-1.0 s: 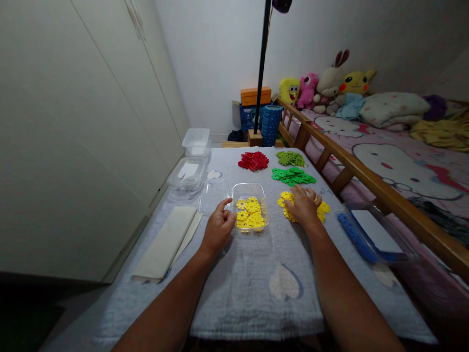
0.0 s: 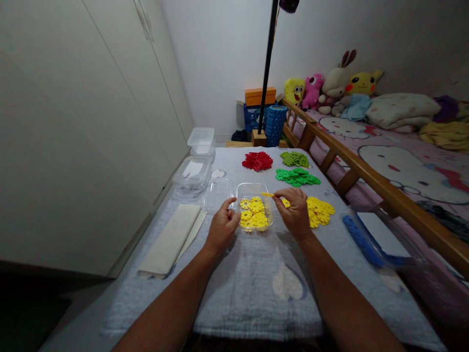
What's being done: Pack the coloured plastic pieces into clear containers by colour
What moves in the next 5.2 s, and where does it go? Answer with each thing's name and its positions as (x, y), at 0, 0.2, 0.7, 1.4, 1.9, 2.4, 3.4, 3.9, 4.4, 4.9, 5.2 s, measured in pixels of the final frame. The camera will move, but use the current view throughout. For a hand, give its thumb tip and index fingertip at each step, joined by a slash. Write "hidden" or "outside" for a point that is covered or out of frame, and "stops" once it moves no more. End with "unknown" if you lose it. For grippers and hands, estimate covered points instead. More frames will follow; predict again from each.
yellow plastic flower piece: hidden hidden hidden (288, 199) (263, 195) hidden hidden hidden hidden hidden hidden
yellow plastic flower piece: hidden hidden hidden hidden hidden hidden (280, 200) (256, 199) hidden hidden hidden
right hand: (275, 195)/(272, 198) (269, 197)/(266, 198) (296, 196)/(293, 195) (292, 198)/(289, 200) (269, 195)/(267, 194) (283, 191)/(279, 189) (282, 199)/(280, 200) (262, 199)/(257, 198) (299, 194)/(296, 191) (287, 205)/(287, 205) (289, 198)/(286, 200)

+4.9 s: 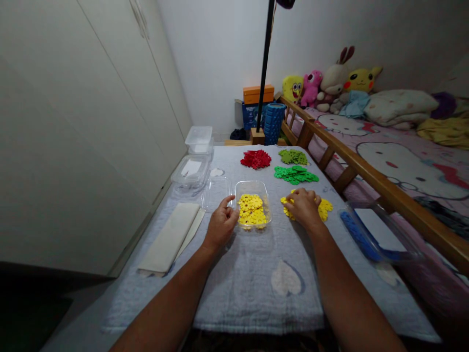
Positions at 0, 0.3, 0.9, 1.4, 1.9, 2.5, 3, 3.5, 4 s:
yellow plastic flower piece: hidden (286, 198) (257, 190) hidden hidden hidden hidden hidden hidden
right hand: (286, 203)/(286, 202) (288, 195)/(285, 198) (264, 191)/(260, 192) (285, 188)/(282, 184) (294, 203)/(292, 200) (280, 190)/(277, 192) (265, 200)/(263, 200) (293, 202)/(292, 199) (285, 205)/(284, 204)

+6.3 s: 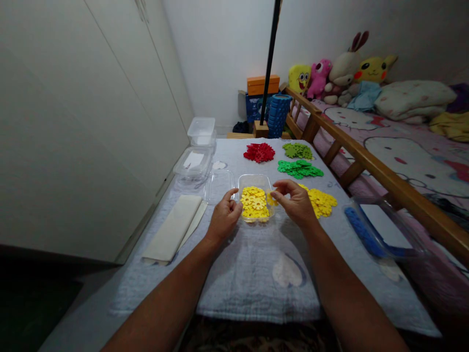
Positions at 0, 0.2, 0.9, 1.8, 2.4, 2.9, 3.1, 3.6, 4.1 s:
yellow plastic flower piece: (272, 199) (262, 202) hidden hidden hidden hidden hidden hidden hidden
yellow plastic flower piece: hidden hidden hidden hidden hidden hidden hidden (307, 197) (291, 188)
right hand: (272, 192)/(272, 190) (264, 196)/(263, 197) (297, 192)/(295, 190) (281, 187)/(285, 191) (270, 190)/(269, 189) (302, 194)/(302, 192) (305, 201)/(304, 196) (309, 202)/(309, 198) (294, 189)/(291, 187)

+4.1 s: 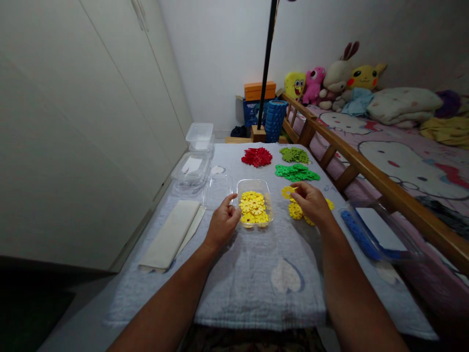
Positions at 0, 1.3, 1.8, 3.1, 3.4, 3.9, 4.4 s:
yellow plastic flower piece: hidden hidden hidden (289, 201) (287, 202) (265, 192) hidden
right hand: (291, 193)/(288, 191) (295, 195)/(293, 196) (291, 195)/(288, 198) (291, 199)/(291, 194) (288, 204)/(288, 199) (266, 198)/(263, 189) (285, 191)/(282, 185)

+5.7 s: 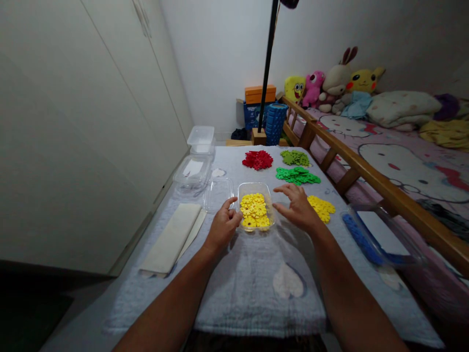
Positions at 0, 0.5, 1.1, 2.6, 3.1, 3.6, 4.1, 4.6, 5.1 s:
yellow plastic flower piece: hidden hidden hidden (315, 209) (257, 210) hidden hidden hidden hidden
right hand: (276, 204)/(272, 192) (301, 218)/(298, 210) (298, 214)/(297, 207) (310, 215)/(310, 215) (263, 209)/(258, 206) (311, 195)/(309, 190) (299, 203)/(297, 201) (284, 196)/(281, 197) (280, 191)/(274, 189)

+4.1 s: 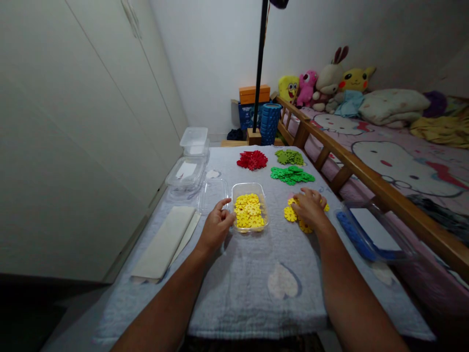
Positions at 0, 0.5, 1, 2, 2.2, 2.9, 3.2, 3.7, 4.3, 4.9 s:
yellow plastic flower piece: hidden hidden hidden hidden (299, 203) (257, 208) hidden hidden hidden hidden
yellow plastic flower piece: hidden hidden hidden hidden hidden hidden hidden hidden (299, 199) (257, 199)
right hand: (294, 202)/(292, 200) (277, 196)/(275, 197) (273, 190)/(268, 188) (306, 203)/(303, 202) (303, 203)/(301, 204) (262, 204)/(259, 203) (279, 194)/(273, 189) (312, 200)/(306, 193) (300, 195)/(298, 195) (263, 196)/(262, 195)

